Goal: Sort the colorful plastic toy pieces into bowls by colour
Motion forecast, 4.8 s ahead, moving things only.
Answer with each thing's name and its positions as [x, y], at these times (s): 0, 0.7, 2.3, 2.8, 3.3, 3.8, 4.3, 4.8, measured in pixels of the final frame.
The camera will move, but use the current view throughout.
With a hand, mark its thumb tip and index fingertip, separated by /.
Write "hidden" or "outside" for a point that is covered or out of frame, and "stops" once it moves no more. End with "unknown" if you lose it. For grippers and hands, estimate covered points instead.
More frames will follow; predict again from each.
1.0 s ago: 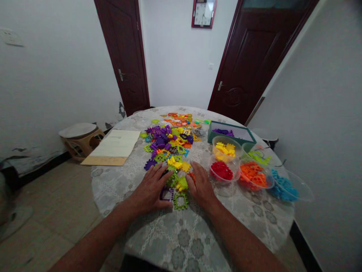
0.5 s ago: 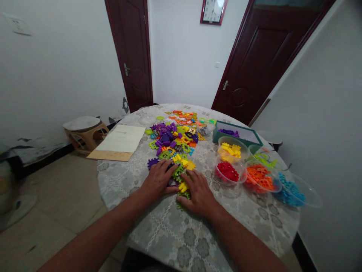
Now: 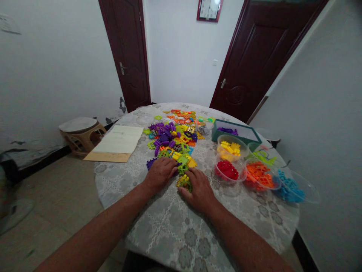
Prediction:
bunch of mostly purple toy pieces: [176, 172] [181, 170] [170, 157] [177, 157] [179, 161] [184, 163] [181, 161] [177, 158]
left hand: [177, 170]/[179, 166] [181, 173]/[185, 166] [168, 144]/[167, 146] unknown
right hand: [182, 188]/[184, 172] [185, 182]/[187, 174] [191, 177]/[191, 173] [187, 151]/[187, 154] [186, 148]/[183, 145] [199, 147]/[192, 151] [199, 148]/[190, 151] [194, 148]/[188, 152]

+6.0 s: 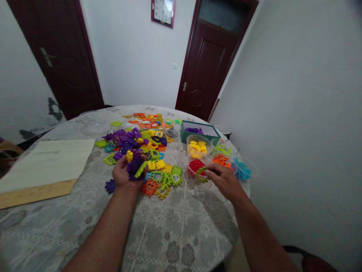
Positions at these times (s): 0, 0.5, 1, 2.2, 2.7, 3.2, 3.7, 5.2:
bunch of mostly purple toy pieces: [136, 166] [149, 168] [151, 170] [154, 173] [158, 176] [160, 177] [161, 173] [160, 174]
lime green toy frame piece: [201, 175] [229, 144] hidden hidden hidden hidden hidden hidden
lime green flat toy piece: [141, 169] [151, 173] [156, 175] [225, 148] hidden hidden hidden hidden
small yellow toy piece: [130, 156] [145, 158] [148, 159] [154, 162] [161, 165] [164, 166] [206, 140] hidden
left hand: [128, 156]/[134, 151] [143, 158]/[148, 154] [146, 158]/[150, 156] [153, 157]/[156, 157] [161, 159]/[162, 160] [163, 161]/[165, 161] [161, 160]/[166, 160] [165, 164]/[166, 159]
right hand: [206, 171]/[204, 170] [233, 145]/[233, 140] [191, 164]/[187, 157] [232, 141]/[231, 138] [170, 168]/[164, 163] [171, 166]/[166, 165] [209, 140]/[208, 135] [194, 138]/[193, 135]

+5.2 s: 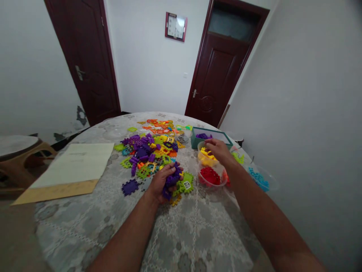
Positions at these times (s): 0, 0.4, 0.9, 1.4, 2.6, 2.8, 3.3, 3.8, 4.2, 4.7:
bunch of mostly purple toy pieces: [172, 180] [173, 185] [168, 181] [169, 180] [169, 183] [171, 184] [172, 188] [169, 189] [170, 186] [166, 183]
purple toy frame piece: hidden [179, 170] [193, 155] hidden hidden hidden hidden hidden hidden hidden
purple ridged toy piece: hidden hidden hidden hidden hidden [177, 175] [182, 179] [184, 174] [185, 174] [207, 134]
left hand: [177, 170]/[177, 165] [179, 171]/[180, 168] [169, 166]/[174, 168] [171, 166]/[175, 167] [174, 172]/[176, 166] [177, 173]/[179, 167] [180, 176]/[184, 169] [181, 176]/[182, 174] [181, 172]/[180, 175] [167, 163]/[173, 167]
right hand: [205, 145]/[203, 142] [181, 169]/[178, 166] [200, 152]/[200, 149] [187, 167]/[182, 161] [208, 142]/[207, 137] [188, 169]/[183, 163] [183, 182]/[180, 173] [187, 180]/[185, 172] [189, 179]/[187, 173] [209, 139]/[207, 134]

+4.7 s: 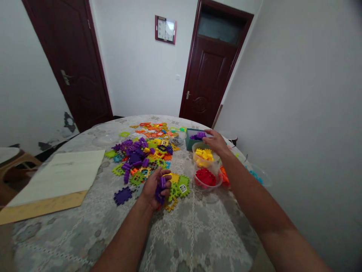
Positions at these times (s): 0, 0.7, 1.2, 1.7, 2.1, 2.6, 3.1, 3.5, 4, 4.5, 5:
purple toy frame piece: hidden [163, 189] [194, 152] hidden hidden hidden hidden hidden hidden hidden hidden
purple ridged toy piece: [163, 182] [161, 180] [166, 176] [175, 172] [178, 175] [200, 130] hidden hidden hidden hidden hidden
bunch of green and orange toy pieces: hidden hidden hidden hidden hidden [161, 196] [161, 196] [161, 196] [161, 196] [168, 195] [170, 193]
green toy piece with white window: [182, 188] [182, 188] [182, 188] [182, 188] [182, 188] [182, 188] hidden hidden hidden hidden [177, 194]
left hand: [162, 168]/[167, 172] [157, 168]/[165, 169] [169, 179]/[166, 167] [175, 174]/[170, 168] [178, 176]/[173, 174] [147, 163]/[148, 168] [137, 164]/[143, 167] [128, 175]/[124, 170] [157, 214]/[146, 188] [168, 210]/[159, 182] [168, 202]/[166, 182]
right hand: [203, 140]/[201, 135] [167, 196]/[160, 192] [196, 151]/[194, 147] [180, 172]/[176, 167] [179, 178]/[177, 174] [201, 137]/[200, 133] [169, 201]/[176, 177] [168, 199]/[175, 180] [167, 199]/[174, 181] [172, 196]/[170, 182] [173, 189]/[174, 183]

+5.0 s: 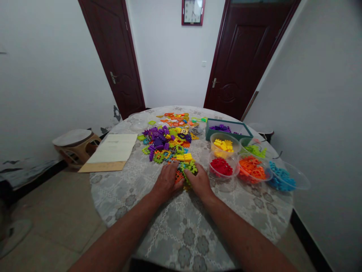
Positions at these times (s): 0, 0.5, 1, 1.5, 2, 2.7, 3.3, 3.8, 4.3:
bunch of green and orange toy pieces: [183, 172] [180, 172] [180, 163] [180, 158] [177, 157] [181, 157] [167, 153] stops
green toy piece with white window: [189, 175] [182, 184] [170, 220] [170, 220] [170, 220] [170, 220] [170, 220] [169, 221] [178, 189]
yellow toy frame piece: [176, 182] [176, 182] [176, 182] [176, 182] [176, 182] [176, 182] [175, 186] [159, 219] [170, 188]
left hand: [182, 180]/[181, 163] [179, 179]/[180, 161] [181, 171]/[183, 157] [183, 169]/[185, 155] [185, 164]/[181, 156] [178, 153]/[179, 155] [166, 148]/[164, 143] [166, 149]/[165, 146] [168, 149]/[167, 145]
right hand: [187, 170]/[188, 165] [186, 164]/[185, 164] [186, 157]/[185, 158] unknown

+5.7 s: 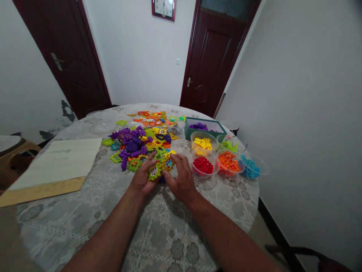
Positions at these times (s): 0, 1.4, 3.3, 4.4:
green toy piece with white window: [154, 172] [154, 170] [160, 174] [180, 156]
yellow toy frame piece: [167, 163] [165, 165] [209, 138] hidden
left hand: [157, 161]/[156, 152] [157, 160]/[154, 151] [165, 164]/[161, 155] [160, 161]/[161, 155]
right hand: [167, 171]/[170, 155] [165, 174]/[169, 157] [214, 139]/[215, 131] [187, 164]/[185, 160]

